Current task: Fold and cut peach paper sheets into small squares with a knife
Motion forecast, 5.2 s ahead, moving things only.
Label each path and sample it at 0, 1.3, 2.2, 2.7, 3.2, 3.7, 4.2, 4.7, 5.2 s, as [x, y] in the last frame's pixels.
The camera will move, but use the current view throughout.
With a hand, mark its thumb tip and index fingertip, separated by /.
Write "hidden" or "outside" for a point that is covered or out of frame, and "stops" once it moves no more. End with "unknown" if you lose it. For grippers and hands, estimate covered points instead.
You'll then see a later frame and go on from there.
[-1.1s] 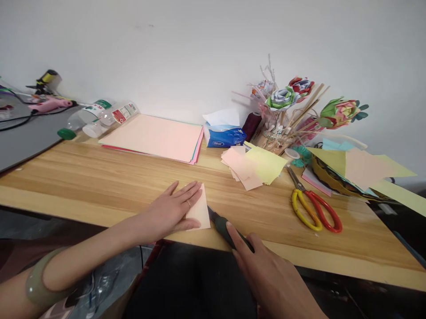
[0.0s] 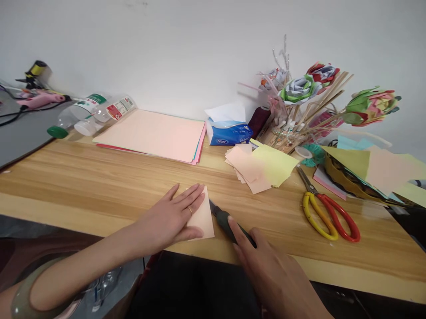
dark green knife: [232, 228] [320, 196] [346, 213] stops
large peach paper sheet: [153, 134] [153, 134] [153, 134] [153, 134] [153, 134] [152, 131] [176, 207] [179, 204] [189, 212]
left hand: [202, 234]/[208, 195] [194, 194]/[205, 184] [338, 240]/[359, 248] unknown
right hand: [244, 245]/[233, 219] [323, 207]/[333, 185] [312, 178]/[312, 163] [230, 143]/[226, 128] [184, 168]/[182, 157] [187, 160]/[188, 149] [224, 272]/[222, 221] [241, 225]/[238, 203] [206, 248]/[210, 213]

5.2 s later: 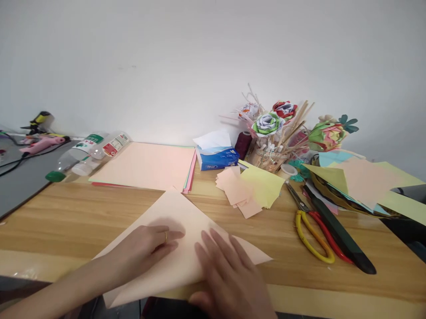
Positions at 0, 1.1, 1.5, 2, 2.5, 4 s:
left hand: [174, 242]/[186, 238] [178, 222]/[197, 213] [177, 223]/[195, 214] [180, 236]/[195, 215] [178, 237]/[193, 215] [177, 240]/[190, 219]
right hand: [197, 291]/[200, 248] [189, 296]/[197, 239] [188, 298]/[197, 239] [184, 290]/[198, 237] [265, 258]/[260, 241] [259, 260]/[254, 243]

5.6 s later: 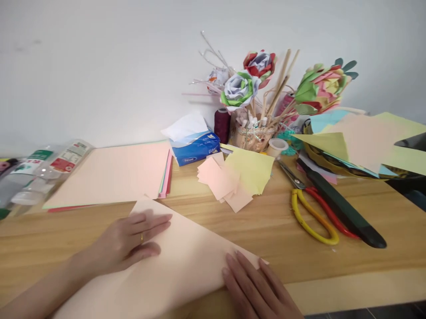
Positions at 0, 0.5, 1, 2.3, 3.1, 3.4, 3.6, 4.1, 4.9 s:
left hand: [155, 248]/[169, 222] [155, 246]/[170, 220] [155, 253]/[170, 221] [149, 285]/[165, 228] [151, 281]/[165, 223] [150, 272]/[166, 222] [153, 269]/[166, 220] [158, 260]/[173, 229] [158, 265]/[175, 240]

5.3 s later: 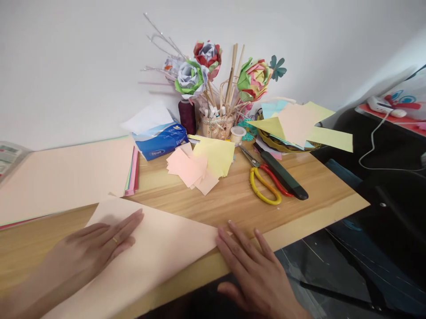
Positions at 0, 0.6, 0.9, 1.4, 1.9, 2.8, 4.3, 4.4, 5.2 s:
large peach paper sheet: [140, 253] [137, 250] [138, 239] [140, 237] [140, 238] [135, 243] [141, 243] [141, 243] [129, 254]
left hand: [124, 242]/[138, 219] [132, 226]/[147, 209] [133, 215]/[151, 203] [134, 213]/[152, 202] [135, 213]/[152, 201] [135, 213]/[152, 202] [145, 237]/[151, 199] [145, 238]/[151, 199] [124, 235]/[121, 192]
right hand: [219, 280]/[217, 239] [230, 255]/[221, 223] [233, 240]/[222, 213] [234, 235]/[222, 210] [233, 236]/[222, 210] [150, 281]/[151, 221] outside/[93, 311] outside [222, 251]/[218, 215]

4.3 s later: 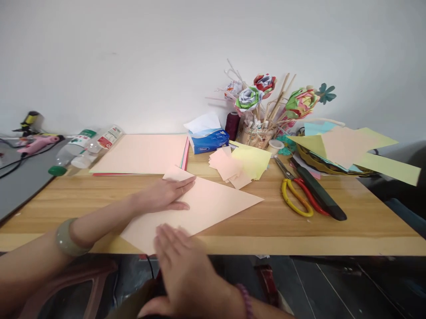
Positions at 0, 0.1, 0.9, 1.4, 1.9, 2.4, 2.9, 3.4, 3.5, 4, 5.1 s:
large peach paper sheet: [186, 209] [186, 209] [181, 212] [176, 216] [177, 214] [169, 213] [176, 206] [173, 209] [174, 208] [186, 208] [195, 231]
left hand: [188, 207]/[195, 183] [188, 207]/[195, 183] [182, 197]/[183, 169] [221, 263]/[227, 236] [137, 271]/[152, 252] [148, 260]/[142, 247] [193, 260]/[189, 233] [122, 269]/[129, 250] [116, 272]/[123, 255] [122, 265]/[124, 258] [147, 232]/[161, 229]
right hand: outside/[155, 238] outside/[137, 247] [246, 239]/[248, 207] [248, 249]/[236, 225] [251, 245]/[247, 221] [234, 267]/[250, 219] [224, 247]/[218, 222] [245, 256]/[250, 214] [245, 264]/[252, 218] [200, 186]/[202, 175] [234, 213]/[220, 212]

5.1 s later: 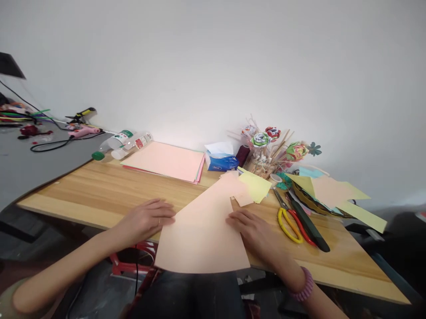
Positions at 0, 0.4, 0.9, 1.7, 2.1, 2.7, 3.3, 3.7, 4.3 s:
large peach paper sheet: [205, 230] [201, 226] [202, 218] [203, 202] [203, 203] [203, 205] [206, 205] [207, 204] [210, 203]
left hand: [166, 222]/[176, 223] [159, 224]/[168, 220] [160, 223]/[167, 223] [169, 210]/[161, 216] [167, 211]/[159, 215] [166, 213]/[158, 215] [166, 215]/[185, 218] [178, 218]/[202, 221] [179, 217]/[202, 224]
right hand: [239, 223]/[227, 220] [239, 236]/[225, 226] [237, 231]/[224, 226] [228, 217]/[235, 225] [227, 217]/[234, 224] [227, 219]/[231, 223] [228, 218]/[233, 221] [229, 217]/[232, 221] [237, 212]/[234, 208]

